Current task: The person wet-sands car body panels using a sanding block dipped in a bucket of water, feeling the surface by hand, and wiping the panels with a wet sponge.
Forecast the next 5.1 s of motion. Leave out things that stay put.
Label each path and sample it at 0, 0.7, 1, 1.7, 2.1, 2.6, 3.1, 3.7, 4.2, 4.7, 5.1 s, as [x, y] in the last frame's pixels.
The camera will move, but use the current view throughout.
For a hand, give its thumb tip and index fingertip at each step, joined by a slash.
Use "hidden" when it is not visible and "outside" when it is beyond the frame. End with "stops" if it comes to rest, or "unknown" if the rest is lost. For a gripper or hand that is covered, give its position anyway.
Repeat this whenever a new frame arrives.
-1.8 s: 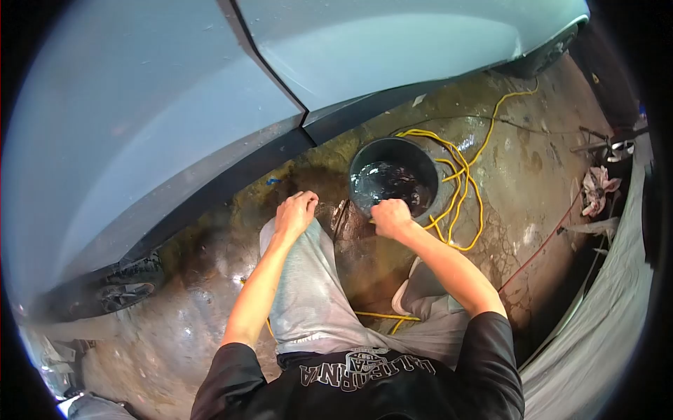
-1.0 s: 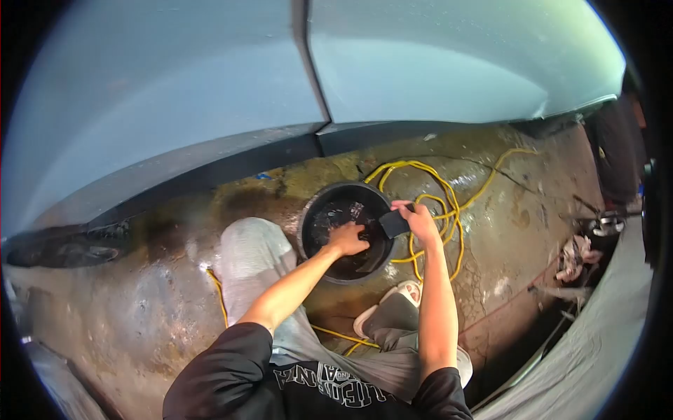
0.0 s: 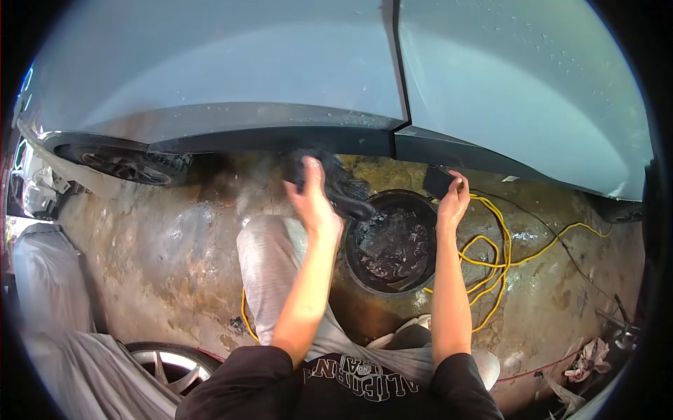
black and yellow sanding block: [439, 183] [461, 187] [460, 183] [396, 236] [497, 115] [438, 115] [426, 82] [480, 189] [445, 136] [439, 86] [437, 118]
dark wet sponge cloth: [328, 181] [434, 114] [448, 7] hidden hidden hidden hidden hidden hidden hidden hidden
left hand: [306, 161]/[291, 164] [453, 115]/[436, 106] [435, 43]/[446, 27] [423, 193]/[449, 165] [397, 59]/[376, 14] [352, 42]/[308, 3] [347, 39]/[310, 3] [339, 36]/[306, 5] [339, 36]/[308, 6] [325, 39]/[293, 8] [324, 36]/[296, 2]
right hand: [457, 174]/[449, 172] [482, 187]/[474, 178] [481, 187]/[473, 176] [390, 233]/[390, 237] [461, 125]/[494, 85] [409, 130]/[419, 89] [391, 99]/[397, 52] [474, 196]/[480, 169] [428, 147]/[422, 121] [412, 113]/[407, 72] [422, 135]/[410, 101]

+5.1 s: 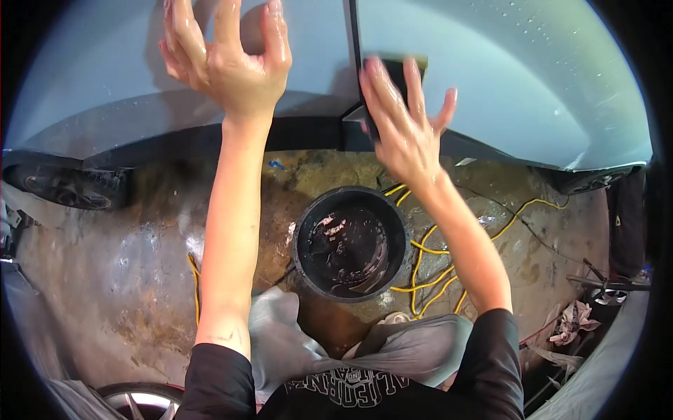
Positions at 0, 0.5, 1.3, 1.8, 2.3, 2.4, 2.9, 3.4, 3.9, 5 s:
black and yellow sanding block: [391, 94] [413, 96] [412, 114] [396, 122] [506, 168] [548, 160] [396, 101] [412, 235] [397, 204] [376, 126]
left hand: outside outside outside outside outside outside [260, 2]/outside [317, 54]/[314, 11] [329, 114]/[366, 78] [333, 8]/[384, 5]
right hand: [374, 117]/[360, 77] [403, 124]/[392, 85] [409, 127]/[384, 103] [393, 135]/[368, 108] [524, 172]/[509, 168] [551, 163]/[542, 147] [384, 124]/[368, 96] [421, 233]/[417, 205] [406, 221]/[397, 203] [346, 122]/[358, 100]

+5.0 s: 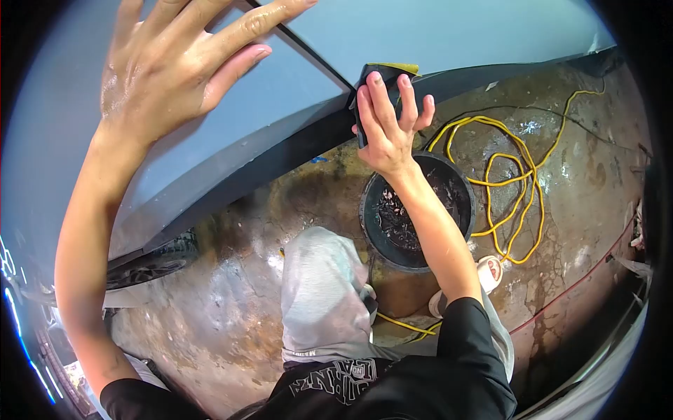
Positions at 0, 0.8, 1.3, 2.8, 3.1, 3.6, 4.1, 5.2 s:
black and yellow sanding block: [383, 103] [378, 89] [379, 92] [421, 133] [422, 164] [421, 193] [381, 86] [471, 12]
left hand: [254, 28]/outside [238, 28]/outside [253, 28]/outside [200, 7]/outside [214, 18]/outside [257, 87]/[279, 25] [276, 73]/[296, 27] [263, 72]/outside
right hand: [352, 113]/[350, 87] [375, 106]/[354, 80] [366, 108]/[352, 79] [416, 160]/[413, 140] [399, 205]/[403, 206] [413, 183]/[414, 186] [367, 105]/[361, 67] [409, 37]/outside

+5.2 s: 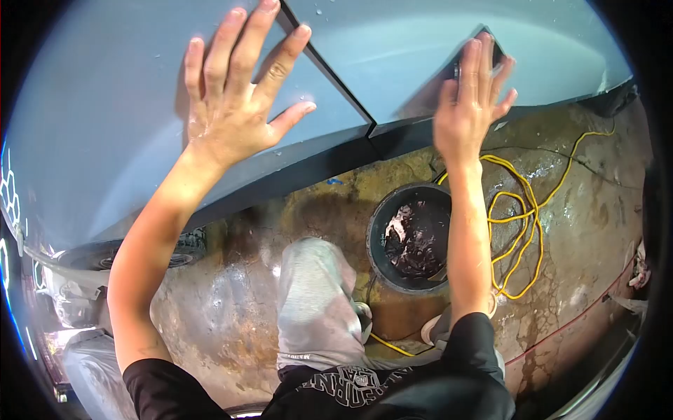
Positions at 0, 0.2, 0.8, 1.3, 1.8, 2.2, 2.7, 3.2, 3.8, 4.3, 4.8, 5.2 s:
black and yellow sanding block: [476, 63] [367, 69] [527, 65] [443, 58] [381, 74] [387, 111] [487, 56] [426, 50] [412, 58] [472, 59] [449, 82] [385, 97]
right hand: [425, 82]/[439, 37] [347, 100]/[348, 45] [484, 63]/[506, 35] [411, 70]/[437, 21] [358, 113]/[353, 62] [380, 129]/[351, 88] [450, 74]/[465, 27] [410, 54]/[447, 14] [376, 71]/[417, 25] [430, 70]/[454, 27] [403, 108]/[414, 55] [367, 120]/[352, 76]

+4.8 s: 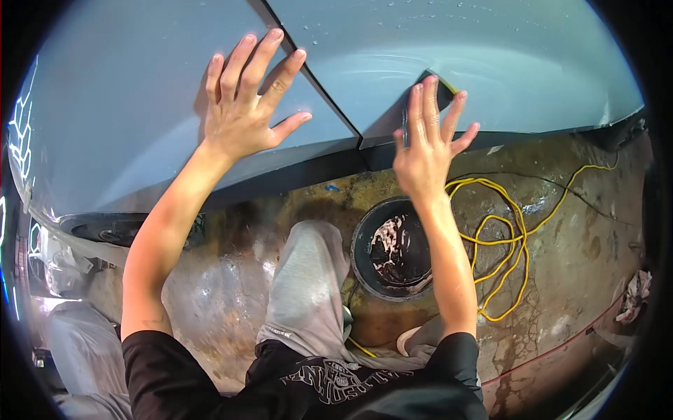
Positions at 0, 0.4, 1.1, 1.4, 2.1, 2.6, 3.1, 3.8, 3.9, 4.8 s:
black and yellow sanding block: [429, 105] [371, 115] [515, 95] [370, 89] [559, 107] [549, 109] [562, 113] [419, 70] [447, 67] [374, 120]
left hand: [306, 109]/[302, 53] [305, 109]/[302, 54] [306, 111]/[307, 59] [304, 112]/[315, 65] [303, 112]/[315, 62] [305, 110]/[316, 63] [307, 141]/[336, 117] [301, 136]/[330, 104] [303, 135]/[329, 99] [306, 104]/[302, 54]
right hand: [388, 125]/[398, 80] [355, 133]/[344, 95] [491, 94]/[513, 76] [350, 104]/[388, 61] [547, 90]/[557, 94] [531, 94]/[542, 91] [556, 97]/[563, 105] [397, 70]/[451, 42] [415, 74]/[464, 48] [364, 134]/[349, 102]

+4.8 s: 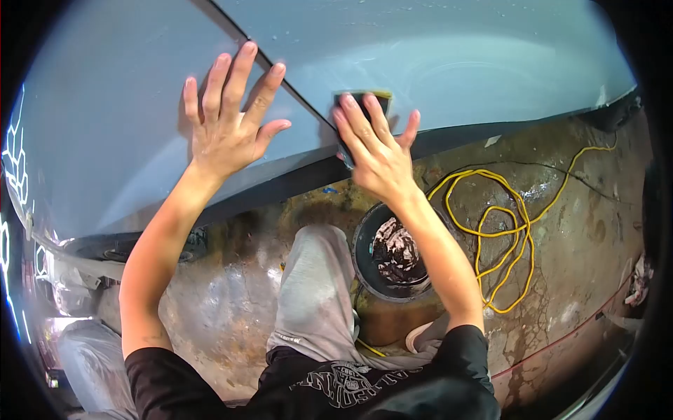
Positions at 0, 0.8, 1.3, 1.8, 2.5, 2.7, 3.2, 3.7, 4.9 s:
black and yellow sanding block: [361, 124] [494, 98] [439, 63] [465, 98] [526, 119] [441, 122] [385, 122] [475, 130] [381, 142]
left hand: [287, 116]/[277, 64] [290, 131]/[316, 105] [290, 130]/[300, 85] [287, 126]/[297, 84] [283, 123]/[300, 83] unknown
right hand: [351, 139]/[333, 108] [481, 81]/[505, 75] [406, 77]/[445, 45] [440, 90]/[483, 85] [502, 103]/[516, 110] [431, 107]/[467, 106] [357, 125]/[410, 104] [467, 121]/[486, 121] [374, 158]/[392, 125]

